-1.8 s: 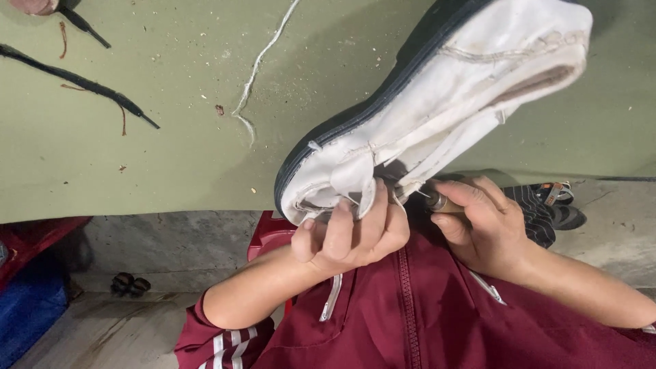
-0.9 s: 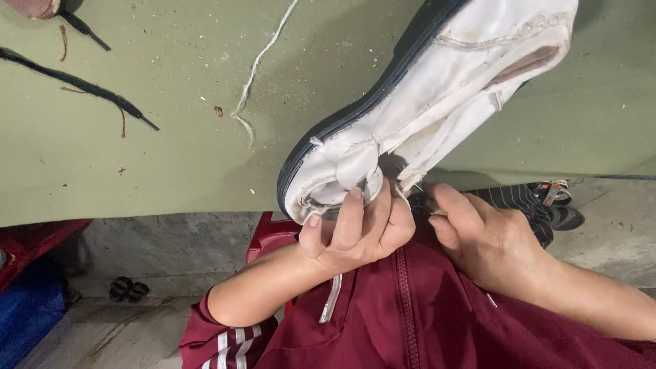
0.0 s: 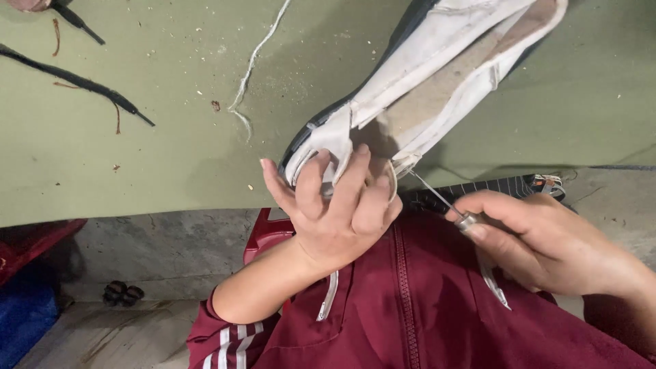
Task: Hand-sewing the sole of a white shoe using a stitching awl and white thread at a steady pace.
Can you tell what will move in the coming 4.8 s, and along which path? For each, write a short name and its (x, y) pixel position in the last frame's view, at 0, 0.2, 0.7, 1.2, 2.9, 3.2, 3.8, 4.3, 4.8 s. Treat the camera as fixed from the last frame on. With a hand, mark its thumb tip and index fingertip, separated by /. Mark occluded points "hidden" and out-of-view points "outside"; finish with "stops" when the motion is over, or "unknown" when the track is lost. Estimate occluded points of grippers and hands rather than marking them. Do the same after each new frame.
white shoe with black sole: (420, 87) (412, 91) (401, 102) (401, 108) outside outside (384, 34) (381, 36) (377, 39)
wooden-handled stitching awl: (466, 221) (472, 233) (554, 236) (447, 204) hidden outside (518, 160) (445, 181) (538, 105)
white sewing thread: (410, 171) (429, 195) (264, 8) stops
left hand: (371, 165)/(378, 179) (378, 169)/(384, 192) (380, 184)/(373, 213) (347, 226)/(285, 217) (425, 34)/outside (414, 59)/(374, 86) (261, 81)/outside (255, 46)/(316, 5) (282, 82)/(297, 60)
right hand: (472, 228)/(452, 220) (479, 242)/(458, 231) (538, 253)/(528, 230) (419, 191)/(431, 188) unknown

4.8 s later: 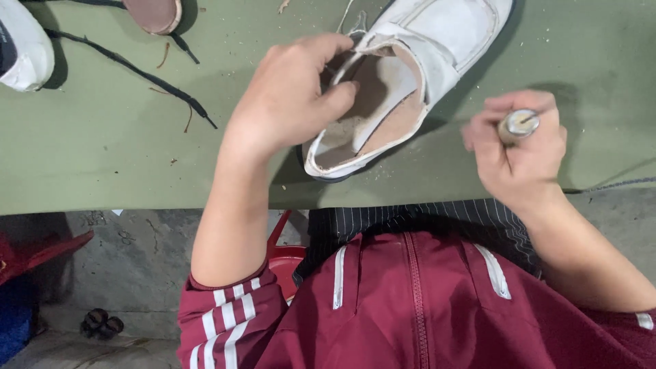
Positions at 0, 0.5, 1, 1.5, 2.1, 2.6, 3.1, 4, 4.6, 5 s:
white shoe with black sole: (405, 74) (413, 79) (455, 91) (467, 99) (469, 110) (470, 113) (471, 121) (466, 116) (466, 115) (462, 112)
wooden-handled stitching awl: (520, 125) (429, 130) (454, 173) (461, 195) hidden hidden hidden hidden hidden hidden
left hand: (342, 86)/(352, 76) (348, 88)/(343, 94) (377, 138)/(376, 112) (383, 165)/(389, 138) (396, 169)/(427, 158) (399, 170)/(416, 164) (389, 174)/(412, 166) (391, 176)/(406, 169) (401, 176)/(405, 175) (396, 177)/(401, 174)
right hand: (484, 123)/(499, 105) (446, 156)/(450, 132) (456, 188)/(474, 158) (453, 197)/(461, 170) (451, 203)/(458, 178) (450, 191)/(453, 191) (448, 194)/(448, 186) (474, 185)/(464, 189) (470, 184)/(468, 180) (455, 183)/(456, 175)

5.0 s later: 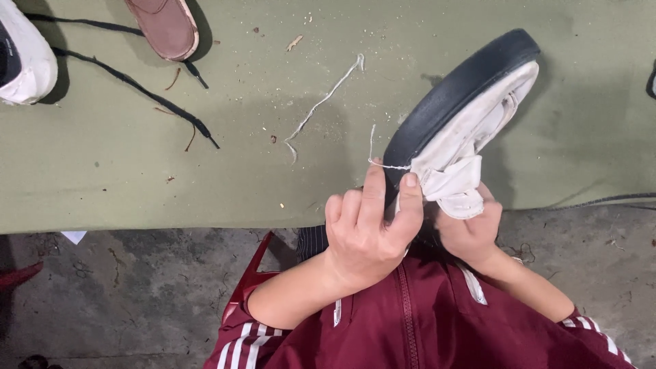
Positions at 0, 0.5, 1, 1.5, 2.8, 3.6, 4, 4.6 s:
white shoe with black sole: (451, 133) (441, 128) (435, 124) (428, 121) (419, 122) (440, 110) (448, 90) (440, 81)
wooden-handled stitching awl: hidden hidden hidden hidden (448, 173) (435, 200) hidden hidden
left hand: (401, 185)/(409, 180) (394, 181)/(400, 178) (389, 180)/(395, 175) (383, 178)/(390, 174) (411, 222)/(385, 177) (387, 172)/(379, 155) (386, 145)/(397, 118) (385, 148)/(396, 116)
right hand: (441, 198)/(441, 192) (447, 190)/(457, 197) (444, 187)/(457, 187) (447, 181)/(462, 190) (444, 188)/(459, 164) (428, 199)/(442, 182) (433, 182)/(442, 177) (438, 165)/(451, 173)

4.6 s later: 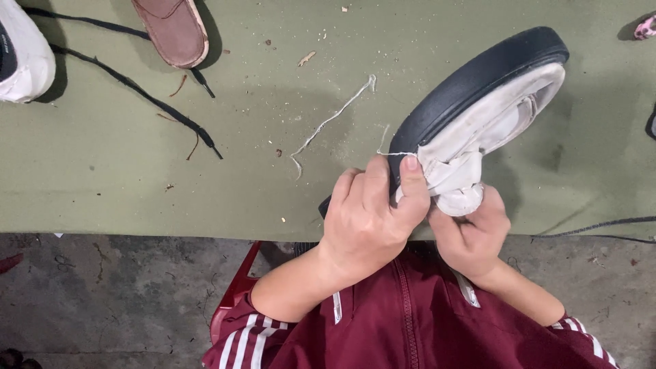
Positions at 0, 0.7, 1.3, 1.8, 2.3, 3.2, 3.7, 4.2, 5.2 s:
white shoe with black sole: (459, 128) (462, 129) (463, 128) (461, 135) (473, 144) (464, 148) (460, 144) (458, 136) (466, 136)
wooden-handled stitching awl: hidden hidden hidden hidden hidden (438, 208) (434, 198) (431, 189) hidden
white sewing thread: (387, 154) (387, 154) (387, 154) (387, 154) (387, 154) (419, 177) (433, 167) (426, 169) (426, 169)
left hand: (399, 187)/(412, 158) (404, 188)/(414, 159) (406, 187)/(416, 158) (406, 192)/(418, 164) (414, 193)/(424, 175) (410, 171)/(399, 162) (407, 166)/(398, 153) (448, 230)/(397, 135) (408, 190)/(405, 150)
right hand: (444, 197)/(456, 206) (460, 189)/(464, 203) (448, 199)/(450, 201) (449, 188)/(450, 195) (443, 198)/(446, 224) (438, 209)/(427, 221) (432, 195)/(422, 218) (434, 200)/(423, 184) (426, 193)/(422, 190)

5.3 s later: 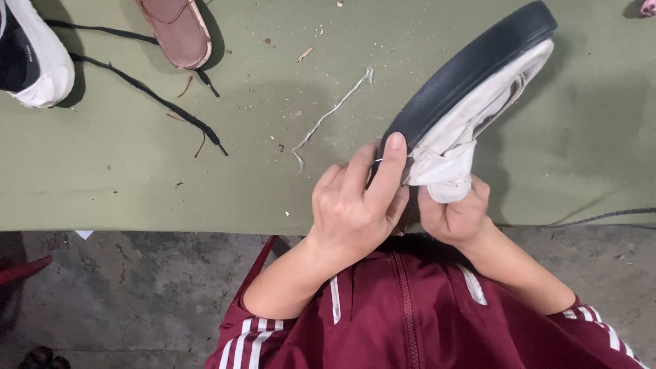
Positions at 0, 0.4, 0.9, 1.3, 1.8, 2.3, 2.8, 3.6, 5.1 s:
white shoe with black sole: (451, 118) (453, 120) (457, 122) (448, 122) (440, 122) (436, 118) (436, 115) (423, 122) (372, 126)
wooden-handled stitching awl: hidden hidden hidden hidden hidden hidden (426, 182) (422, 187) (391, 144)
white sewing thread: (379, 160) (379, 160) (393, 159) (404, 159) (399, 157) (400, 143) (398, 171) (388, 162) (319, 117)
left hand: (398, 176)/(395, 138) (396, 169)/(401, 139) (404, 180)/(402, 140) (401, 175)/(396, 148) (382, 148)/(378, 156) (377, 124)/(385, 132) (383, 183)/(380, 183) (377, 174)/(377, 177) (335, 135)/(320, 96)
right hand: (427, 180)/(424, 172) (429, 181)/(432, 183) (435, 176)/(433, 166) (434, 185)/(429, 173) (431, 189)/(430, 178) (424, 186)/(426, 166) (425, 182)/(426, 175) (416, 193)/(420, 186) (426, 161)/(419, 152)

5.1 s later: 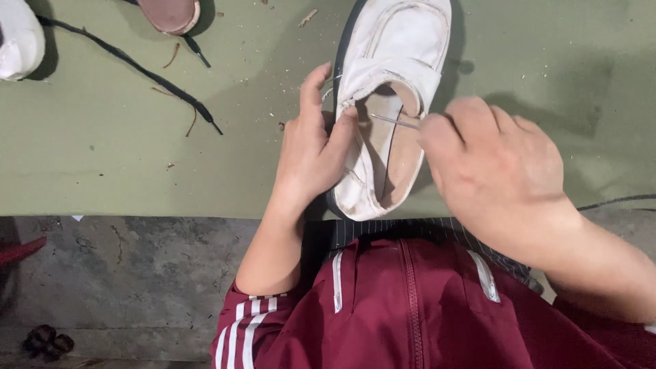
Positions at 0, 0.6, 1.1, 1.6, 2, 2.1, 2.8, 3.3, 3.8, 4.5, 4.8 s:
white shoe with black sole: (390, 103) (375, 96) (372, 104) (377, 101) (365, 104) (363, 106) (369, 104) (381, 102) (426, 123) (476, 147) (439, 121)
wooden-handled stitching awl: (412, 123) (398, 86) (428, 108) (464, 134) (372, 126) (370, 123) (409, 126) (421, 168) (459, 161) (549, 196) (494, 188)
left hand: (348, 112)/(330, 67) (341, 108)/(331, 70) (337, 106)/(332, 70) (333, 104)/(331, 69) (329, 105)/(330, 71) (330, 105)/(331, 72) (335, 104)/(333, 72) (349, 111)/(335, 70) (384, 156)/(363, 105) (411, 207)/(405, 189) (369, 234)/(368, 221)
right hand: (451, 143)/(445, 133) (419, 97)/(423, 112) (426, 62)/(428, 96) (421, 151)/(412, 134) (384, 79)/(383, 108) (384, 75)/(383, 105) (396, 109)/(397, 124) (395, 153)/(387, 160) (422, 153)/(448, 159) (499, 198)/(499, 187) (498, 156)/(492, 166)

